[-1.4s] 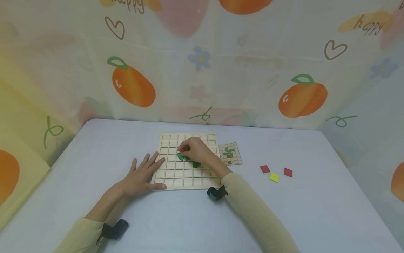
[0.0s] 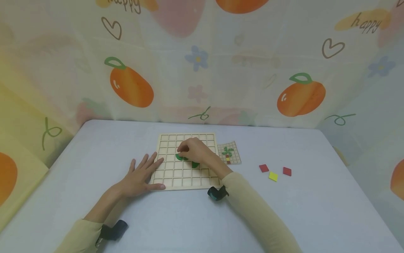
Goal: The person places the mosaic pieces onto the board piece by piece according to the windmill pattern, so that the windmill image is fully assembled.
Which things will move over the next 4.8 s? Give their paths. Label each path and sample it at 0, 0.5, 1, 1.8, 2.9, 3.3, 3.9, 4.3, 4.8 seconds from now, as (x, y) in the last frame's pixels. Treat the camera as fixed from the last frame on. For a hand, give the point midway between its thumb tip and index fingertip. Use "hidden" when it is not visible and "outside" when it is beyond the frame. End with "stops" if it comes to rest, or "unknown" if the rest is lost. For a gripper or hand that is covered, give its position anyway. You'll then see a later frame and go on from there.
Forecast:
red square tile: (264, 168) (264, 168) (264, 168) hidden (263, 168) (263, 168) (257, 168) (247, 165) (231, 161)
right hand: (175, 153) (176, 152) (188, 152) (222, 154) (258, 167) (258, 169) (252, 165) (242, 162) (226, 159)

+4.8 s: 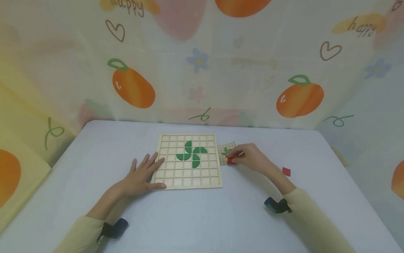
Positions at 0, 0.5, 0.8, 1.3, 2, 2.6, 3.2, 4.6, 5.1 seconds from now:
red square tile: (231, 161) (212, 159) (202, 159) (189, 163) stops
right hand: (226, 159) (207, 157) (198, 156) (185, 160) (182, 163) (193, 162) (220, 158) (262, 173) (265, 176)

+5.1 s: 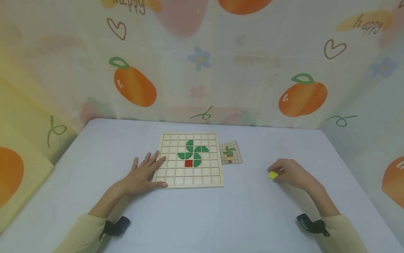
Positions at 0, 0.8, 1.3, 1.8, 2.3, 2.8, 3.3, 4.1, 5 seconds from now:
yellow square tile: (273, 175) (267, 173) (254, 172) (234, 169) (214, 172) (198, 171) (191, 172) stops
right hand: (267, 176) (263, 173) (252, 170) (232, 168) (211, 170) (195, 169) (188, 170) (187, 168) (220, 156)

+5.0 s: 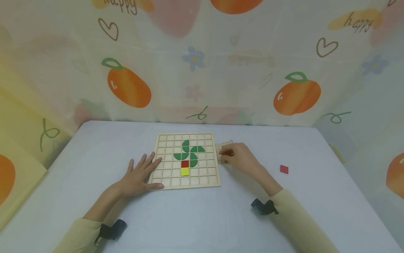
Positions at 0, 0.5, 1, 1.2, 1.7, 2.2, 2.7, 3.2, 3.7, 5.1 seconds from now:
red square tile: (284, 169) hidden hidden hidden (285, 169) (278, 167) (268, 165) (246, 161) (223, 164) hidden
right hand: (216, 156) (246, 155) (264, 160) (271, 163) (279, 170) (275, 167) (265, 165) (242, 159) (219, 162) unknown

